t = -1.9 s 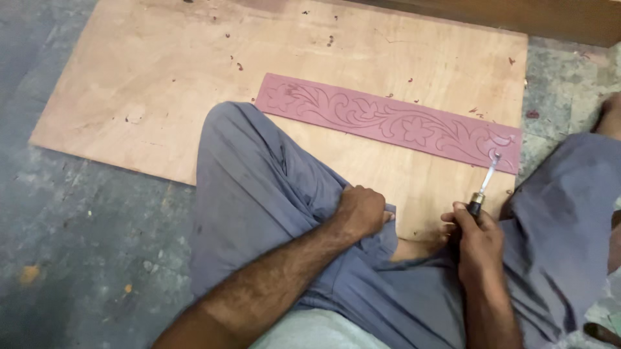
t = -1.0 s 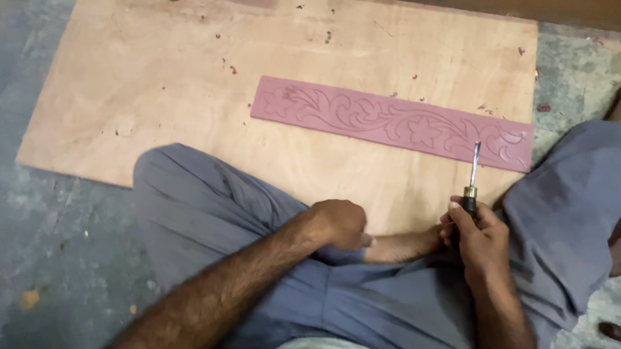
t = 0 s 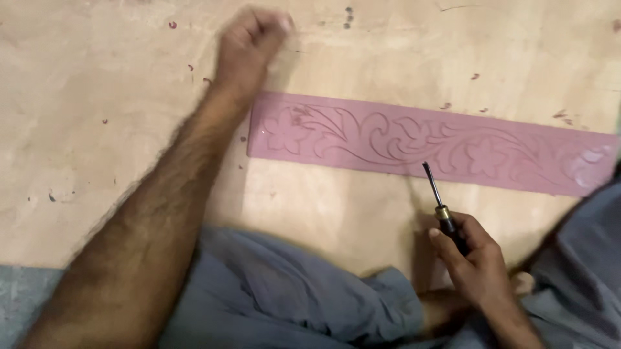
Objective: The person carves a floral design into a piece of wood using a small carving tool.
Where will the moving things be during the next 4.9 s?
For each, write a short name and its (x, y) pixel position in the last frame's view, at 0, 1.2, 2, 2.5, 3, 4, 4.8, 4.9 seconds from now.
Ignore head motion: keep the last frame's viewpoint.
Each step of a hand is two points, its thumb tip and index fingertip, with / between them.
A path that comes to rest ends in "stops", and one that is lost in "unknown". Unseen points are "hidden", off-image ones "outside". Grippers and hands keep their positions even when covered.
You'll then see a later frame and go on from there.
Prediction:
small carving gouge with black handle: (442, 213) (418, 199) (416, 186) (421, 187) stops
left hand: (290, 19)/(290, 23) (413, 196)/(403, 221) (402, 174)/(405, 192) (407, 173)/(408, 193) stops
right hand: (432, 235)/(437, 221) (433, 224)/(427, 196) (431, 204)/(424, 184) (438, 206)/(430, 187) (444, 212)/(435, 193) stops

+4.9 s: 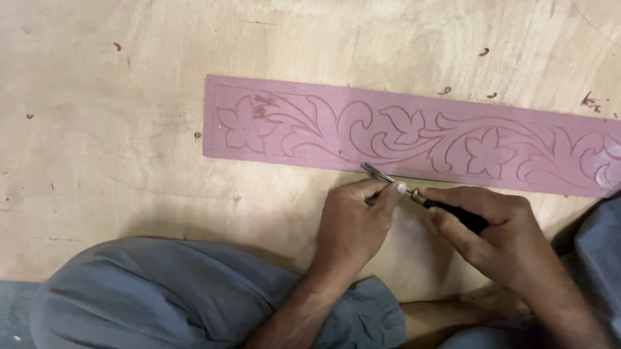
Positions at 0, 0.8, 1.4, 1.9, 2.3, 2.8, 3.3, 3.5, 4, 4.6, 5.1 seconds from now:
small carving gouge with black handle: (418, 196) (419, 192) (417, 189) (405, 188) (413, 189) (400, 190) (396, 191) (397, 192) (390, 193) (394, 191) (396, 190)
left hand: (401, 185)/(397, 199) (400, 180)/(397, 200) (398, 178)/(397, 196) (387, 174)/(386, 196) (394, 178)/(393, 198) (384, 175)/(386, 192) (380, 174)/(380, 193) (382, 176)/(382, 195) (377, 175)/(376, 192) stops
right hand: (438, 220)/(430, 193) (439, 212)/(427, 189) (437, 210)/(427, 187) (423, 207)/(411, 185) (433, 210)/(423, 187) (419, 212)/(412, 187) (410, 214)/(407, 188) (412, 212)/(408, 188) (402, 214)/(400, 191) (410, 212)/(403, 186) (411, 210)/(403, 187)

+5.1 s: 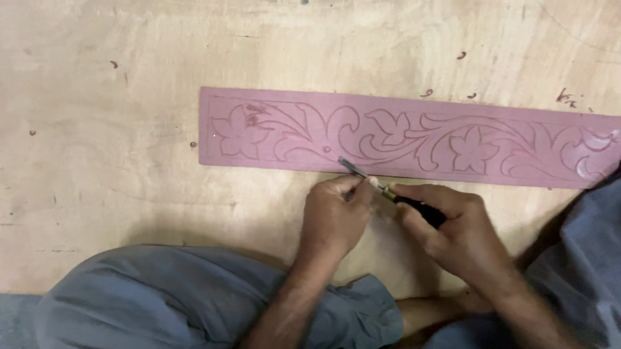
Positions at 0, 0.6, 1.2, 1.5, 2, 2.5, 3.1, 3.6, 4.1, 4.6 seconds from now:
small carving gouge with black handle: (389, 194) (381, 191) (366, 190) (342, 170) (381, 194) (377, 190) (368, 186) (357, 178) (356, 186) (354, 187)
left hand: (374, 179)/(373, 196) (366, 178)/(363, 193) (356, 174)/(355, 188) (337, 158)/(342, 174) (371, 178)/(365, 195) (364, 176)/(359, 192) (359, 168)/(356, 184) (350, 164)/(347, 177) (348, 169)/(346, 183) (346, 169)/(344, 182)
right hand: (405, 213)/(397, 191) (393, 210)/(389, 189) (375, 211)/(373, 187) (349, 192)/(352, 169) (394, 217)/(393, 192) (389, 210)/(384, 187) (376, 206)/(375, 186) (363, 198)/(366, 175) (362, 207)/(363, 184) (359, 207)/(363, 183)

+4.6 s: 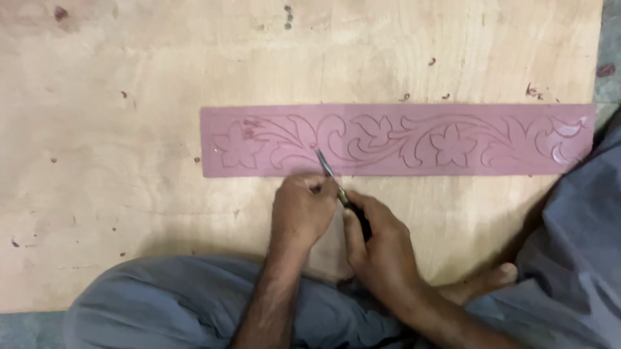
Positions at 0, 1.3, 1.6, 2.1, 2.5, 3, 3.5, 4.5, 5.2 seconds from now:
small carving gouge with black handle: (343, 196) (340, 192) (337, 190) (355, 194) (347, 191) (341, 190) (372, 190) (354, 195) (350, 197)
left hand: (334, 180)/(334, 192) (333, 179)/(332, 190) (331, 177)/(331, 187) (343, 182)/(340, 196) (337, 179)/(339, 190) (331, 172)/(330, 189) (287, 157)/(286, 155) (340, 173)/(279, 84) (338, 172)/(277, 81)
right hand: (348, 214)/(350, 192) (346, 211)/(347, 187) (343, 209)/(344, 188) (366, 212)/(365, 189) (356, 210)/(355, 185) (348, 207)/(349, 183) (376, 212)/(375, 188) (358, 215)/(359, 196) (354, 215)/(354, 195)

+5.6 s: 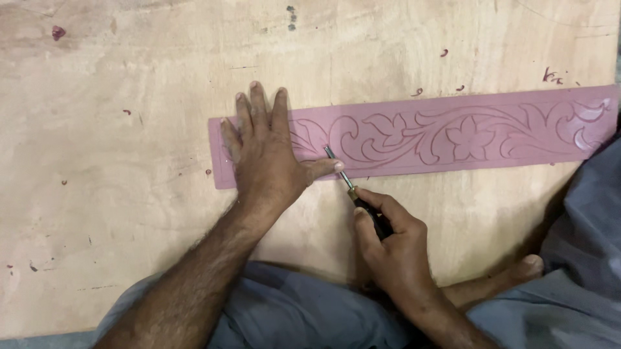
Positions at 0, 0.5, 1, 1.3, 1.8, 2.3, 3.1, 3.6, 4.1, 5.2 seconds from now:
small carving gouge with black handle: (353, 194) (351, 192) (354, 187) (374, 147) (354, 202) (349, 195) (360, 165) (359, 173) (356, 158) (297, 94)
left hand: (340, 172)/(275, 92) (337, 167)/(273, 92) (336, 166)/(276, 93) (331, 163)/(280, 90) (320, 138)/(281, 83) (340, 165)/(278, 82) (310, 140)/(268, 83) (334, 151)/(267, 80) (325, 143)/(264, 78) (292, 112)/(290, 84)
right hand: (358, 213)/(357, 193) (357, 209)/(355, 189) (362, 203)/(359, 184) (378, 167)/(381, 145) (359, 223)/(357, 201) (352, 213)/(353, 192) (367, 185)/(368, 162) (371, 190)/(365, 170) (373, 172)/(362, 155) (311, 76)/(309, 58)

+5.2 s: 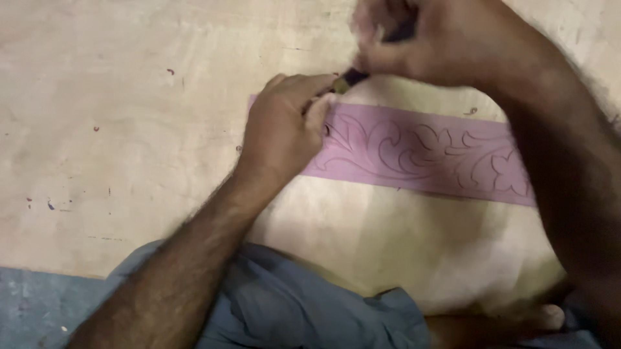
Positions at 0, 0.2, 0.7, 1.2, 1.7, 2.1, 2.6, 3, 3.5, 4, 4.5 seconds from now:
small carving gouge with black handle: (341, 85) (316, 92) (290, 96) (294, 94) (294, 95) (292, 94) (296, 93) (308, 93) (299, 92) stops
left hand: (331, 103)/(335, 74) (330, 105)/(318, 77) (310, 96)/(288, 71) (313, 96)/(294, 74) (312, 101)/(290, 71) (308, 99)/(287, 69) (310, 99)/(292, 69) (321, 103)/(313, 83) (316, 97)/(302, 68) (321, 92)/(308, 80) (312, 100)/(304, 65)
right hand: (361, 68)/(362, 49) (275, 62)/(273, 44) (260, 85)/(254, 82) (269, 79)/(266, 81) (269, 83)/(259, 78) (272, 87)/(262, 79) (273, 85)/(267, 75) (289, 76)/(290, 75) (277, 83)/(270, 72) (286, 73)/(283, 72) (279, 85)/(266, 70)

